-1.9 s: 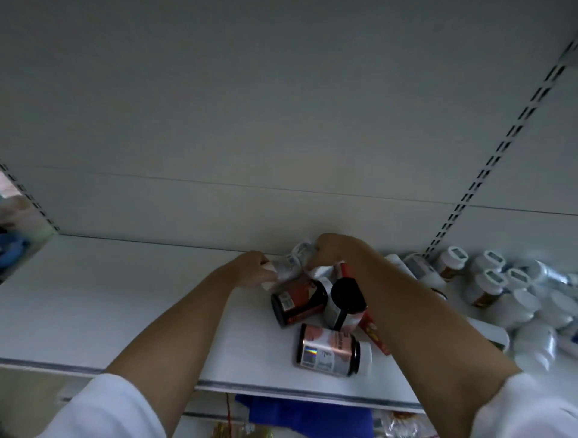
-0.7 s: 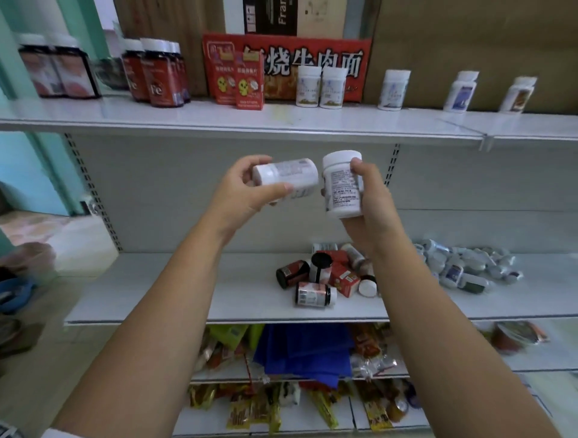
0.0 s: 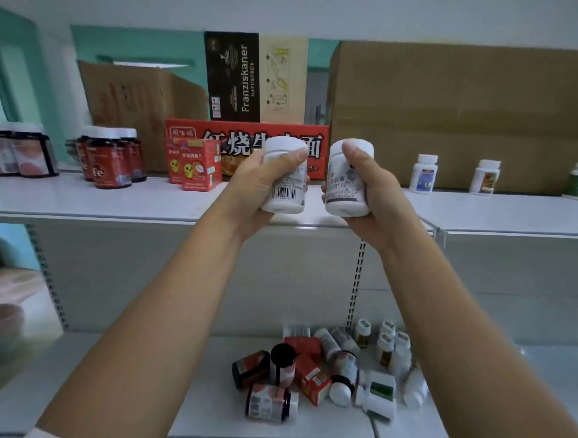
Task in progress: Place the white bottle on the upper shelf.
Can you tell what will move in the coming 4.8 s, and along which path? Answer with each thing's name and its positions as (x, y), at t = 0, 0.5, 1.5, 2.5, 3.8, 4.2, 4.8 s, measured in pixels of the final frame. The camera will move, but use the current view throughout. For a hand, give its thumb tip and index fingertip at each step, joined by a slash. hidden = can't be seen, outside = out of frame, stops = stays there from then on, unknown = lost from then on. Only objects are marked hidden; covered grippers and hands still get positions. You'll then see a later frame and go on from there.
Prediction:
white bottle with gold-trimmed label: (284, 175) (293, 164) (307, 139) (288, 182) (282, 179) (283, 179) (286, 175)
white bottle with gray-trimmed label: (348, 178) (355, 164) (353, 137) (366, 170) (379, 175) stops
left hand: (310, 154)/(304, 159) (305, 128)/(310, 138) (327, 113)/(324, 122) (312, 164)/(313, 156) (300, 165)/(303, 152) (301, 166)/(304, 153) (304, 152)/(300, 135)
right hand: (340, 143)/(324, 158) (352, 135)/(340, 143) (346, 113)/(337, 118) (354, 157)/(357, 156) (374, 179)/(384, 163) (370, 179)/(381, 168) (390, 185)/(389, 186)

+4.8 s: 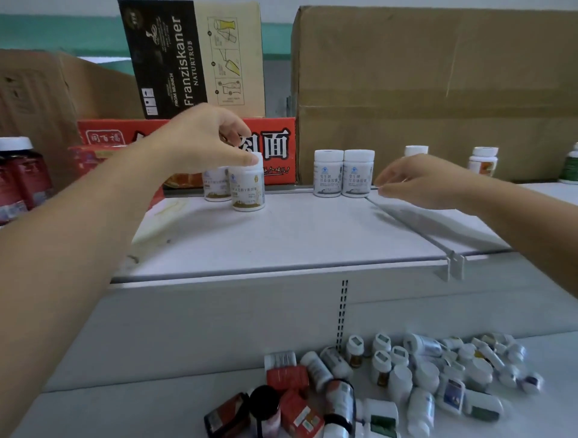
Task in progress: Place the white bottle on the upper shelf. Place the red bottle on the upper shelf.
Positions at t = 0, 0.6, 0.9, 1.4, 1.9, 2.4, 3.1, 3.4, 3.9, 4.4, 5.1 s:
red Fe bottle with white cap: (227, 416) (227, 416) (227, 416) (227, 416) (230, 417) (228, 355) (251, 408) outside outside outside outside
dark bottle with pink label: (265, 410) (265, 410) (265, 410) (265, 410) (263, 409) (269, 350) (334, 403) (387, 436) outside outside outside
left hand: (261, 155)/(256, 132) (325, 266)/(320, 262) (288, 434)/(281, 418) (217, 427)/(214, 411) (241, 422)/(237, 402) (230, 352)/(223, 345) (266, 395)/(267, 386) outside/(293, 403) outside/(0, 368) unknown
right hand: (378, 190)/(376, 190) (463, 275)/(434, 262) (489, 403)/(455, 372) (325, 420)/(315, 391) (263, 428)/(254, 392) (271, 359)/(264, 355) (332, 394)/(315, 390) outside/(348, 386) outside/(144, 349) outside outside

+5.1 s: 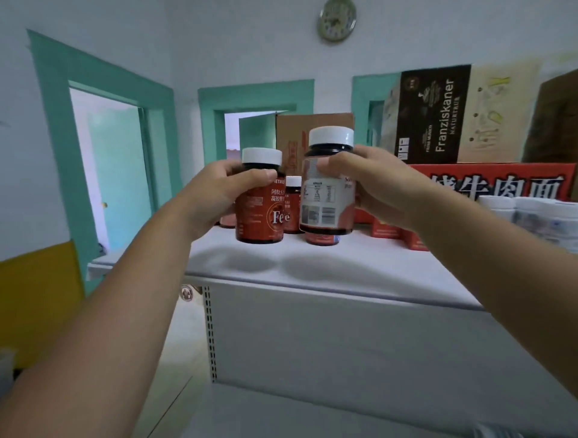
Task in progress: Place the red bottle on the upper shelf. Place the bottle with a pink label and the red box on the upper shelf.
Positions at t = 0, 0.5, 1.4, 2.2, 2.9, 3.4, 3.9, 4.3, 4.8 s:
red Fe bottle with white cap: (260, 196) (280, 210) (286, 208) stops
dark bottle with pink label: (328, 182) (320, 216) (286, 207) (202, 208) (215, 208) (213, 207) (216, 202) stops
left hand: (276, 177)/(273, 175) (290, 204)/(287, 190) (258, 234)/(262, 217) (165, 250)/(193, 234) (185, 253)/(198, 239) (183, 252)/(195, 241) (178, 242)/(187, 240) (258, 292)/(268, 279) outside
right hand: (317, 170)/(314, 165) (322, 216)/(314, 196) (290, 205)/(286, 184) (200, 203)/(204, 192) (207, 203)/(231, 186) (203, 210)/(225, 202) (213, 235)/(225, 236) (321, 287)/(324, 286) outside

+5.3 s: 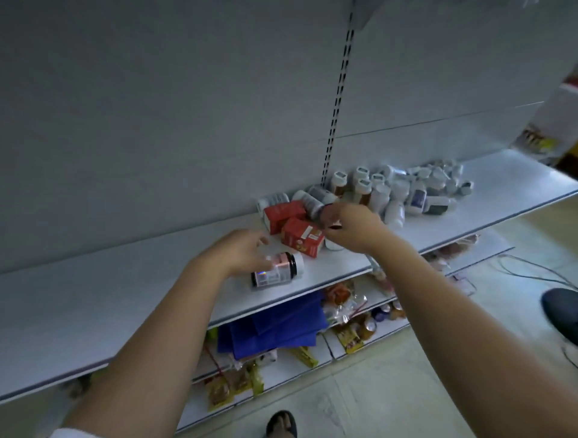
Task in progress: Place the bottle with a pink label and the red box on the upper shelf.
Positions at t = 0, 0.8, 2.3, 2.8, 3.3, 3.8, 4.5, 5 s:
dark bottle with pink label: (276, 269) (267, 198) hidden hidden hidden hidden hidden hidden
small red box with yellow cartoon: (303, 237) (306, 176) hidden outside outside outside outside outside
left hand: (274, 267)/(268, 243) (276, 191)/(270, 190) unknown
right hand: (322, 227)/(321, 217) (303, 181)/(306, 175) unknown

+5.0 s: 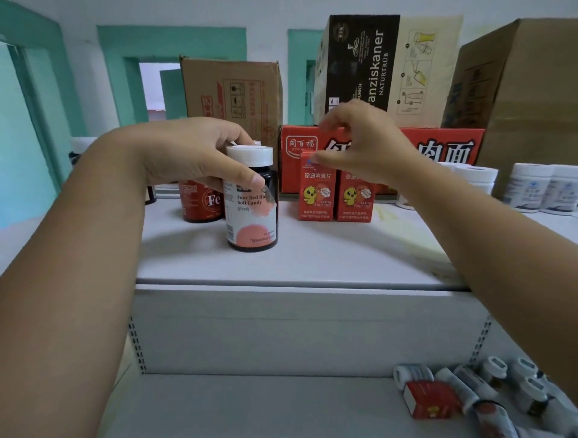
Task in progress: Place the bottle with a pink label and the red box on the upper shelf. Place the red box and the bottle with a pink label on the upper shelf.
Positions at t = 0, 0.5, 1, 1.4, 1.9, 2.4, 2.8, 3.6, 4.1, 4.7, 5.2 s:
dark bottle with pink label: (251, 199) (197, 204) (70, 190) outside (46, 183) (53, 180) stops
small red box with yellow cartoon: (432, 399) (432, 399) (432, 399) (432, 399) (432, 399) (432, 399) (432, 399) (432, 399) (432, 399) (444, 396) (532, 394)
dark bottle with pink label: (495, 420) (495, 420) (495, 420) (495, 420) (495, 420) (495, 420) (495, 420) (495, 420) (495, 420) (484, 409) (563, 398)
left hand: (261, 185)/(263, 165) (224, 196)/(211, 167) (55, 176)/(100, 150) outside/(36, 161) (46, 166)/(49, 159) (52, 165)/(46, 151) (73, 233)/(83, 233) outside (460, 418)/(447, 403) (452, 411)/(438, 392) (533, 372)/(538, 374)
right hand: (308, 156)/(316, 133) (262, 236)/(253, 230) (168, 232)/(163, 226) (111, 227)/(118, 224) (112, 232)/(118, 230) (112, 232)/(119, 230) (156, 225)/(154, 225) outside outside/(535, 435) (490, 426)/(480, 393) outside/(556, 383)

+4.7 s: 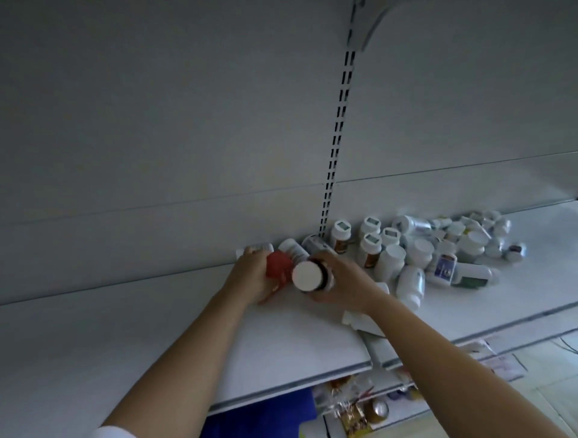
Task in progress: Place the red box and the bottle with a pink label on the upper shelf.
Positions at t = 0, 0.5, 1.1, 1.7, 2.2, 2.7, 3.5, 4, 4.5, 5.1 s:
small red box with yellow cartoon: (277, 270) (297, 252) hidden hidden hidden hidden hidden hidden hidden hidden
dark bottle with pink label: (312, 275) (354, 250) (488, 209) hidden hidden hidden hidden outside hidden hidden
left hand: (279, 284)/(274, 268) (293, 223)/(312, 225) unknown
right hand: (306, 291)/(305, 260) (358, 222)/(330, 232) unknown

